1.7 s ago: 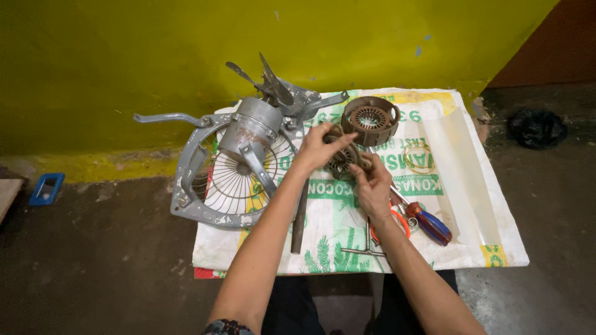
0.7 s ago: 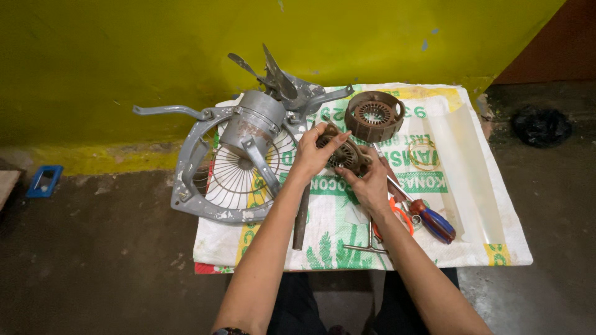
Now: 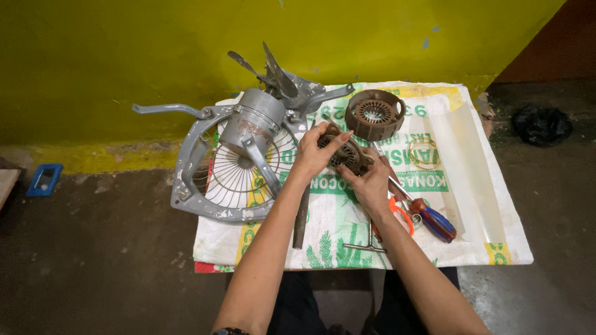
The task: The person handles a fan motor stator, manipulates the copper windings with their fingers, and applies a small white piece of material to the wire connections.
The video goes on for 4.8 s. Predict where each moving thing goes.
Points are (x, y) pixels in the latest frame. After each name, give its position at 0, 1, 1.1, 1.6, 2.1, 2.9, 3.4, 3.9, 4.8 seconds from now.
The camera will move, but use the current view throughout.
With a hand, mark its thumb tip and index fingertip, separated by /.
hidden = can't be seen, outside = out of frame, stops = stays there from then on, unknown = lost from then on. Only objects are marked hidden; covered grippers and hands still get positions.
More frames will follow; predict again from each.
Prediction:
small metal stator with four mounting lugs: (344, 153) (347, 154) (347, 154) (345, 154) (334, 158) (338, 156) (337, 148) (334, 149) (329, 143)
left hand: (348, 136)/(339, 139) (349, 138)/(341, 138) (349, 138)/(342, 138) (354, 143)/(341, 142) (330, 151)/(340, 120) (341, 144)/(338, 115) (338, 149)/(336, 138) (337, 152)/(333, 139) (327, 144)/(320, 137)
right hand: (341, 169)/(353, 153) (344, 171)/(355, 152) (342, 171)/(348, 153) (344, 176)/(347, 161) (348, 186)/(351, 148) (344, 173)/(355, 150) (345, 171)/(355, 143) (338, 172)/(356, 141) (335, 177)/(338, 162)

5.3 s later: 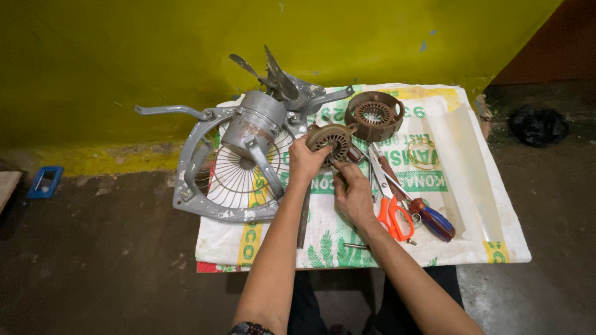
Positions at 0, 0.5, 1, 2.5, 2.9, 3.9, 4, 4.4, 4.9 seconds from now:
small metal stator with four mounting lugs: (331, 144) (330, 144) (331, 145) (332, 146) (340, 153) (339, 154) (339, 154) (327, 145) (319, 144)
small white insulation piece: hidden hidden hidden hidden hidden hidden hidden (357, 133) (348, 159)
left hand: (331, 146)/(323, 137) (330, 145)/(322, 140) (331, 147)/(322, 139) (327, 148)/(322, 139) (330, 155)/(322, 148) (330, 158)/(321, 153) (330, 158)/(322, 153) (325, 145)/(314, 139) (340, 155)/(337, 140)
right hand: (337, 179)/(335, 162) (337, 178)/(335, 162) (337, 178)/(337, 165) (336, 188)/(335, 162) (375, 118)/(375, 111) (336, 148)/(335, 150) (337, 140)/(331, 141) (367, 127)/(366, 122) (354, 156)/(354, 153)

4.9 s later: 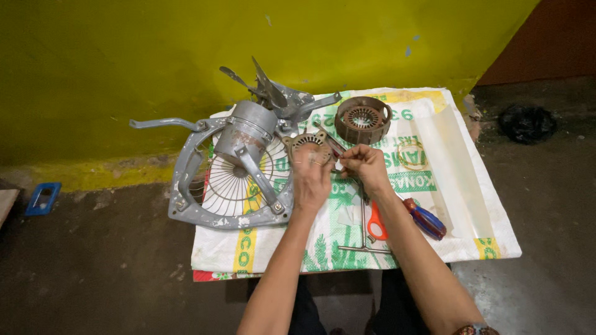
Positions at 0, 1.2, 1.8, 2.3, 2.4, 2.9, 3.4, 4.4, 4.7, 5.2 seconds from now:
left hand: (331, 160)/(326, 145) (328, 173)/(333, 167) (334, 173)/(335, 172) stops
right hand: (345, 161)/(345, 157) (338, 172)/(338, 169) (340, 172)/(338, 171) (340, 176)/(336, 170) (340, 175)/(337, 168) (342, 175)/(339, 167) stops

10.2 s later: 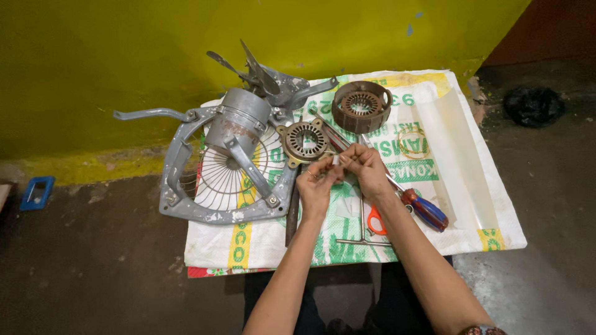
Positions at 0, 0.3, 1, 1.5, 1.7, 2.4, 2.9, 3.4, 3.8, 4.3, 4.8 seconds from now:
small white insulation piece: (335, 160) (332, 162) (329, 173) (327, 174) (329, 172) (326, 168) (330, 166) (328, 165) (324, 164) (327, 164) (326, 170)
left hand: (337, 168)/(334, 160) (329, 163)/(328, 160) (324, 164)/(324, 168) (323, 166)/(321, 166) (325, 165)/(324, 167) (327, 165)/(324, 168) (328, 159)/(325, 162) (326, 160)/(322, 165) (321, 164)/(321, 168) (326, 164)/(325, 167) (326, 165)/(326, 169)
right hand: (341, 157)/(341, 162) (338, 162)/(336, 163) (335, 166)/(332, 171) (331, 174)/(332, 175) (330, 171)/(335, 175) (330, 171)/(331, 171) (332, 167)/(334, 169) (331, 168)/(332, 165) (329, 168)/(331, 170) stops

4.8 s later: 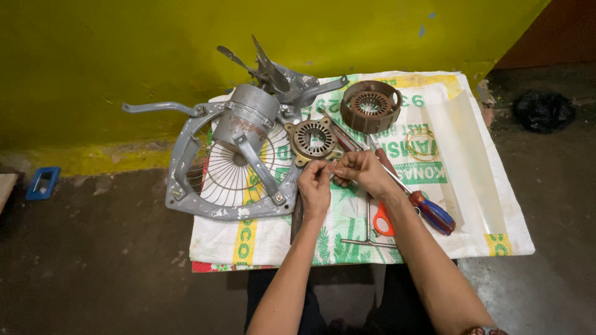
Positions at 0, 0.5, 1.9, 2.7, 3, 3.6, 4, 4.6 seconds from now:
small white insulation piece: (332, 169) (333, 168) (329, 170) (329, 175) (331, 177) (319, 173) (319, 183) (328, 163)
left hand: (332, 165)/(331, 169) (330, 163)/(331, 165) (325, 164)/(324, 168) (330, 165)/(328, 173) (328, 166)/(325, 172) (338, 175)/(333, 176) (329, 186)/(329, 177) (331, 169)/(334, 166)
right hand: (336, 170)/(336, 173) (334, 172)/(337, 174) (334, 173)/(339, 173) (332, 178)/(337, 180) (333, 179)/(337, 181) (378, 152)/(375, 153) (346, 163)/(354, 157) (377, 168)/(375, 153)

